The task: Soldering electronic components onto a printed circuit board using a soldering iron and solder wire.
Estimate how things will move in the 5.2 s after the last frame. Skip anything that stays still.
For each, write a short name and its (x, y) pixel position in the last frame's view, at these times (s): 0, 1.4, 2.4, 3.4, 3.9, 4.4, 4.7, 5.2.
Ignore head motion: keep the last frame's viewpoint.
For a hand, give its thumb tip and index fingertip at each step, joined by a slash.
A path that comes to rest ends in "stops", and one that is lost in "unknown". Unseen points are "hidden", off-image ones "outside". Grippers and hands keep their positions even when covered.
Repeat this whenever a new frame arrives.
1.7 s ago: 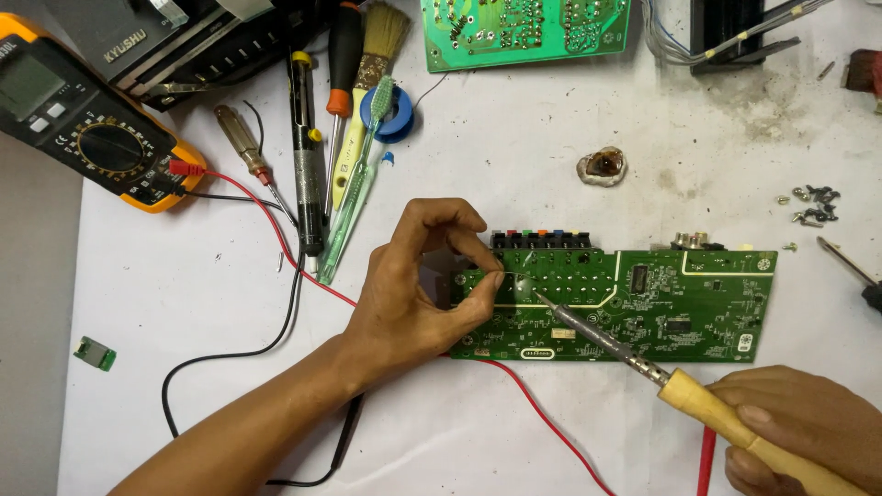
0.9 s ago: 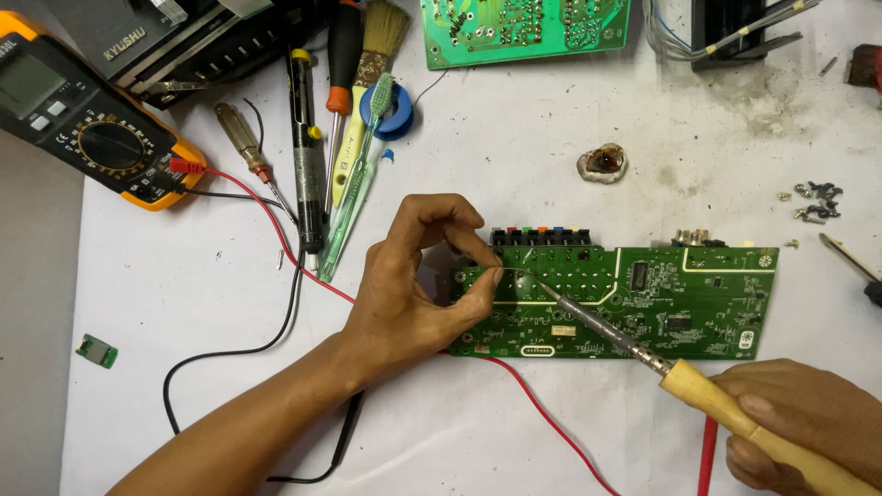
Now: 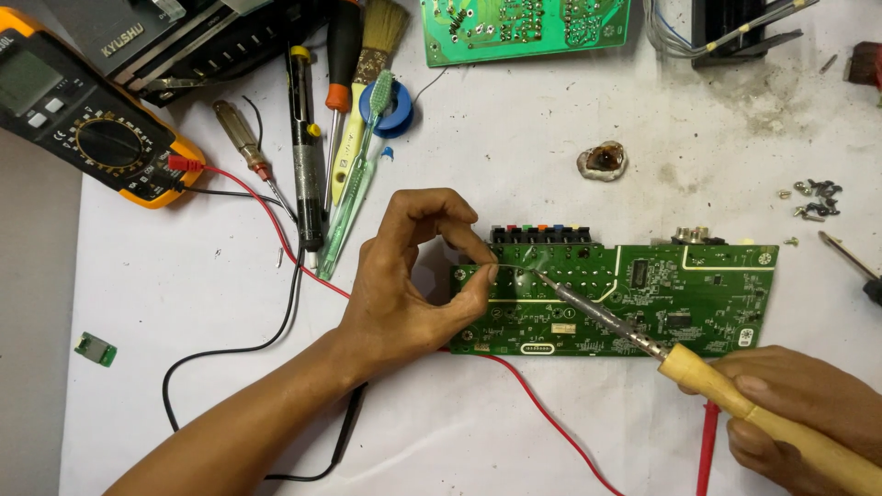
soldering iron with wooden handle: (688, 369) (693, 360) (698, 348) (828, 272) (834, 281) (866, 172) (812, 183) (785, 183)
thin solder wire: (506, 266) (505, 249) (502, 251) (518, 260) (524, 258) (578, 168) (606, 147) (601, 149)
left hand: (490, 270)/(465, 216) (491, 255)/(457, 210) (489, 255)/(456, 211) (503, 262)/(470, 220) (511, 261)/(475, 221) (553, 168)/(533, 129) (584, 148)/(565, 116) (579, 147)/(567, 108)
right hand: (737, 389)/(696, 396) (766, 388)/(706, 376) (762, 378)/(751, 347) outside/(870, 263) outside outside (879, 171)/(874, 175) (838, 178)/(834, 171)

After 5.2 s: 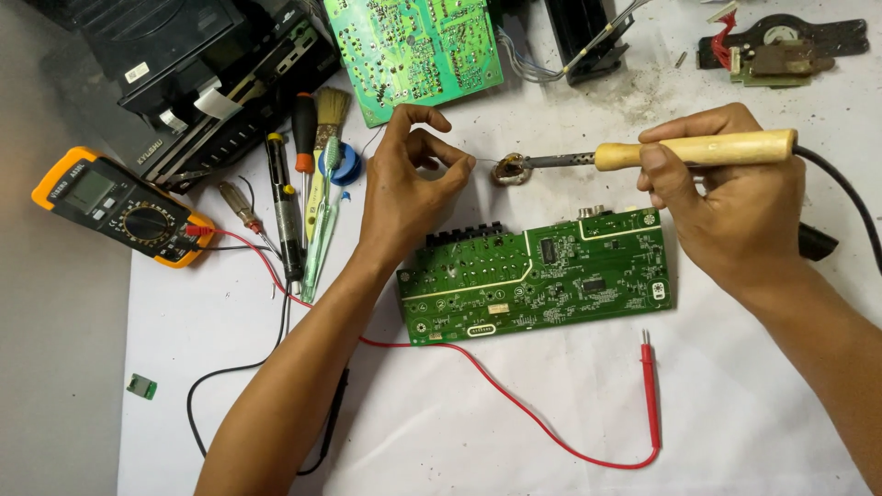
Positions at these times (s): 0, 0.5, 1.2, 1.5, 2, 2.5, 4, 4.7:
soldering iron with wooden handle: (620, 156) (611, 161) (623, 158) (634, 159) (658, 160) (661, 161) (655, 154) (695, 161)
thin solder wire: (482, 160) (477, 160) (481, 160) (485, 160) (489, 162) (489, 159) (497, 144) (461, 123)
left hand: (467, 162)/(446, 135) (462, 162)/(441, 136) (466, 166)/(446, 135) (470, 166)/(451, 135) (475, 167)/(458, 138) (478, 164)/(460, 135) (479, 150)/(458, 120) (442, 130)/(405, 96)
right hand: (647, 144)/(656, 140) (634, 150)/(645, 144) (651, 149)/(659, 143) (665, 147)/(677, 142) (696, 146)/(711, 145) (701, 151)/(717, 145) (696, 146)/(704, 141) (768, 125)/(741, 136)

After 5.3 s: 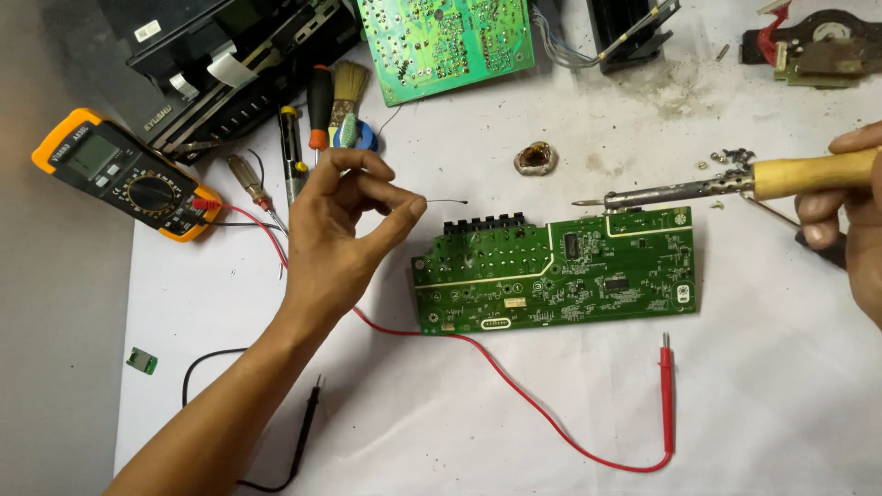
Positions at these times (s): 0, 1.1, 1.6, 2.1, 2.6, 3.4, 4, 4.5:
soldering iron with wooden handle: (781, 178) (729, 289) (718, 298) (712, 300) stops
thin solder wire: (438, 201) (529, 238) stops
left hand: (424, 206)/(389, 183) (515, 244)/(490, 226) stops
right hand: (880, 146)/(838, 150) (806, 297)/(793, 284) (795, 323)/(783, 297) (783, 330)/(774, 300) (783, 333)/(774, 300) (772, 330)/(763, 302) (773, 329)/(763, 296) (777, 328)/(765, 294)

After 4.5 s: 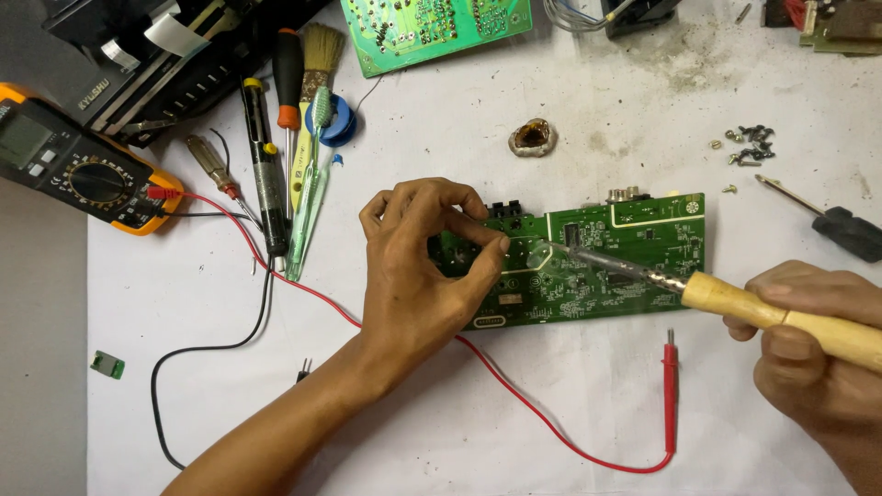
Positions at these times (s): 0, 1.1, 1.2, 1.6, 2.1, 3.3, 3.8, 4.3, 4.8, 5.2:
soldering iron with wooden handle: (711, 295) (717, 295) (714, 295) (711, 292) (697, 298) (691, 297) stops
thin solder wire: (518, 238) (516, 236) (516, 236) (511, 237) (501, 241) (505, 243) (500, 241) stops
left hand: (501, 244)/(479, 222) (498, 242)/(475, 220) (499, 242)/(474, 220) (493, 242)/(466, 221) (484, 245)/(458, 224) (488, 245)/(463, 224) (485, 244)/(459, 223) stops
right hand: (787, 330)/(774, 292) (796, 334)/(784, 295) (793, 329)/(781, 294) (783, 327)/(774, 293) (769, 333)/(757, 287) (753, 326)/(742, 292) (764, 328)/(753, 293) (759, 330)/(750, 295) stops

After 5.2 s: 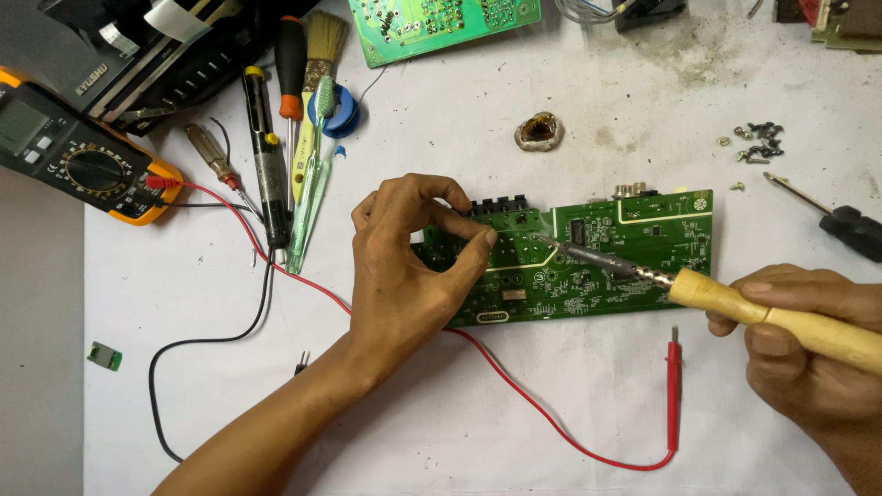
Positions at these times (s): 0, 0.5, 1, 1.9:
right hand: (764, 327)/(754, 289) (774, 327)/(763, 285) (768, 331)/(757, 296) (742, 329)/(734, 295)

